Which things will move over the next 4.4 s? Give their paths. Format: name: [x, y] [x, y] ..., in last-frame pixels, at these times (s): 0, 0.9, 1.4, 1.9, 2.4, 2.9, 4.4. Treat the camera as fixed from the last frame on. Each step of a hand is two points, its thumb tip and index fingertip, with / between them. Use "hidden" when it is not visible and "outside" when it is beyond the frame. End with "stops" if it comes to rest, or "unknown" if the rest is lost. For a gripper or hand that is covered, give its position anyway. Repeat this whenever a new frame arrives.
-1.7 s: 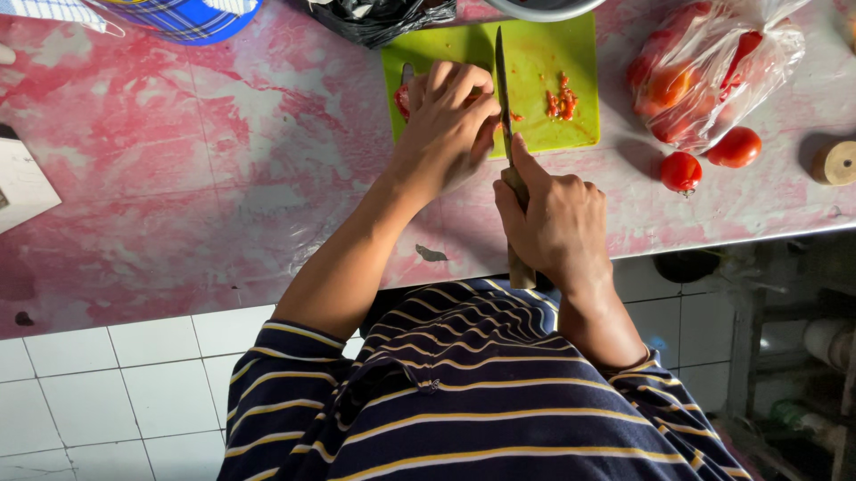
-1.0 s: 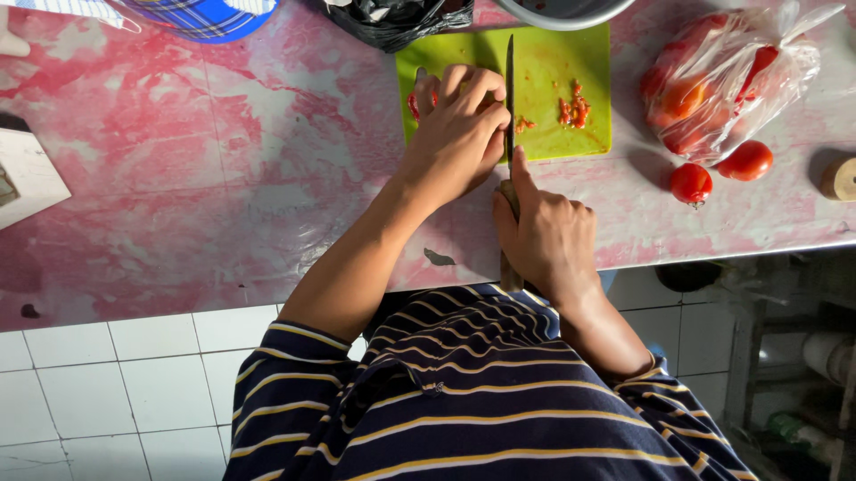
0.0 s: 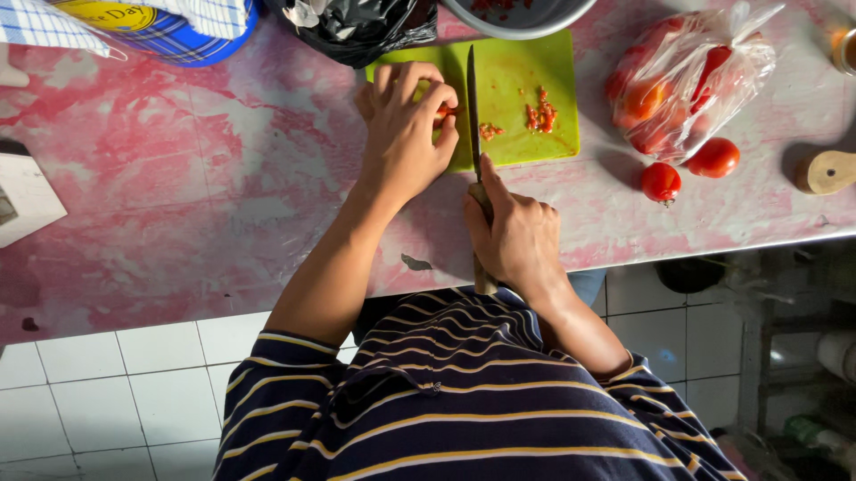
wooden-handled knife: [477, 168] [542, 171] [514, 168] [508, 173] [494, 173] [491, 174] [492, 157]
thin tomato strips: [445, 114] [488, 122] [487, 123] [485, 124] [478, 127] stops
left hand: [449, 122]/[448, 112] [488, 133]/[493, 121] [474, 129]/[482, 124] [471, 131]/[479, 126] [470, 128]/[476, 123] [471, 130]/[470, 132] [473, 142]/[476, 134]
right hand: [469, 201]/[484, 155] [536, 203]/[547, 158] [508, 200]/[517, 154] [501, 202]/[513, 160] [481, 205]/[495, 159] [478, 203]/[494, 159] [478, 188]/[500, 140]

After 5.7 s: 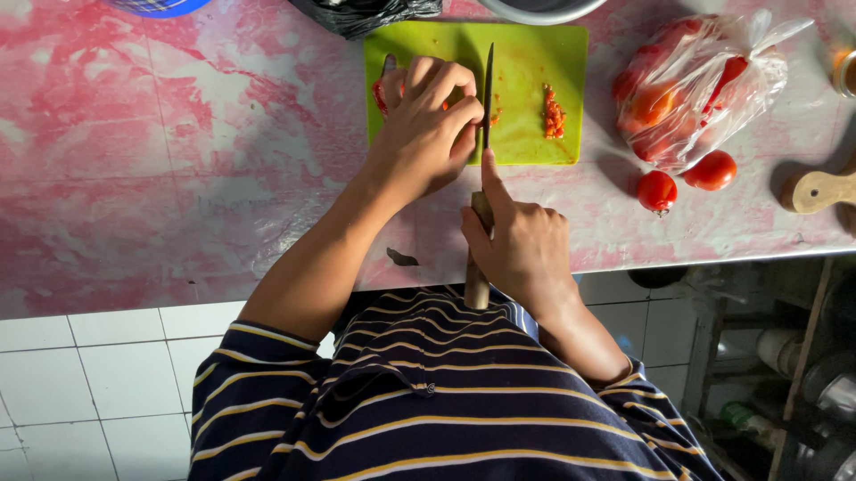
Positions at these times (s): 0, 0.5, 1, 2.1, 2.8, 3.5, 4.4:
wooden-handled knife: [484, 171] [488, 168] [486, 151] [516, 165] [480, 167] [529, 169] [541, 168]
tomato wedge: hidden hidden hidden hidden [447, 100] [457, 78] [465, 91]
left hand: [469, 130]/[470, 122] [467, 125]/[468, 119] [468, 123]/[469, 114] [473, 115]/[479, 112] [447, 123]/[455, 68] [456, 102]/[465, 54] [462, 107]/[478, 64]
right hand: [466, 214]/[486, 151] [473, 208]/[491, 143] [474, 189]/[489, 123] [503, 205]/[524, 138] [472, 209]/[487, 137] [514, 203]/[538, 143] [530, 200]/[553, 145]

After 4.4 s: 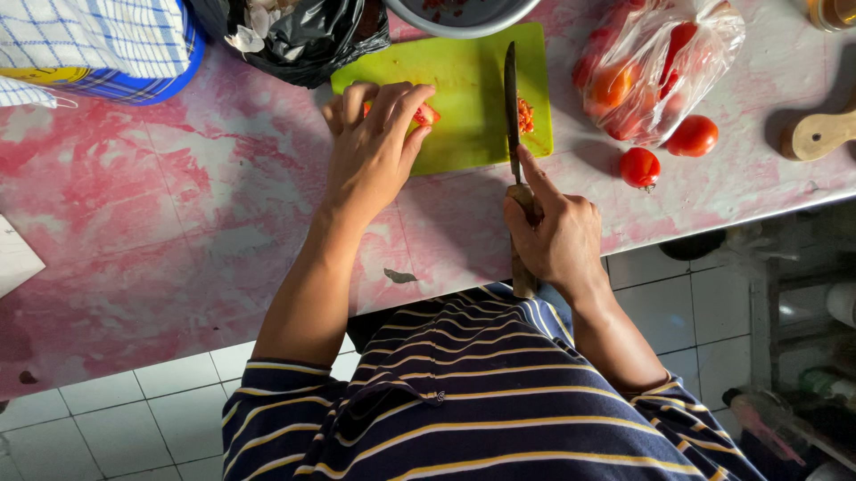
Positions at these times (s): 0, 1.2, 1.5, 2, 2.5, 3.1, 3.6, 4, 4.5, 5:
wooden-handled knife: [516, 170] [494, 159] [514, 151] [578, 171] [568, 198] [532, 189] [525, 181] [517, 183] [469, 168] [460, 170]
tomato wedge: [424, 115] hidden hidden hidden hidden [445, 114] [435, 118] [439, 122] stops
left hand: [427, 129]/[428, 89] [455, 148]/[459, 125] [492, 174]/[528, 142] [512, 136]/[534, 99] [512, 110]/[518, 90] [455, 118]/[457, 95] [446, 142]/[428, 108] [444, 146]/[429, 105] [440, 145]/[427, 112] [438, 144]/[430, 120]
right hand: [512, 203]/[523, 146] [494, 200]/[509, 162] [518, 185]/[536, 140] [581, 208]/[608, 154] [571, 229]/[585, 192] [532, 219]/[540, 198] [522, 211]/[536, 182] [513, 216]/[527, 183] [467, 207]/[475, 156] [463, 213]/[458, 168]

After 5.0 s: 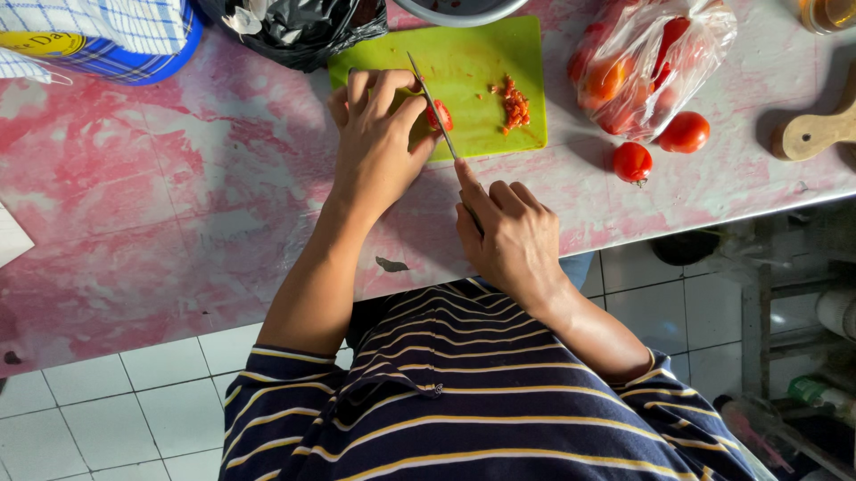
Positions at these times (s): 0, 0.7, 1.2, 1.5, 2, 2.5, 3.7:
wooden-handled knife: [457, 163] [452, 153] [442, 122] [448, 148] [469, 188] [481, 180] [492, 189]
tomato wedge: [439, 116] [438, 117] [437, 114] [436, 117] [422, 110] [411, 112] [409, 98]
left hand: [436, 137]/[429, 112] [441, 133]/[430, 111] [436, 138]/[433, 107] [435, 134]/[429, 106] [430, 129]/[418, 106] [425, 120]/[421, 103] [442, 123]/[433, 114]
right hand: [460, 208]/[456, 161] [453, 201]/[450, 151] [445, 180]/[441, 123] [451, 194]/[448, 146] [470, 223]/[467, 175] [490, 215]/[487, 163] [494, 225]/[502, 170]

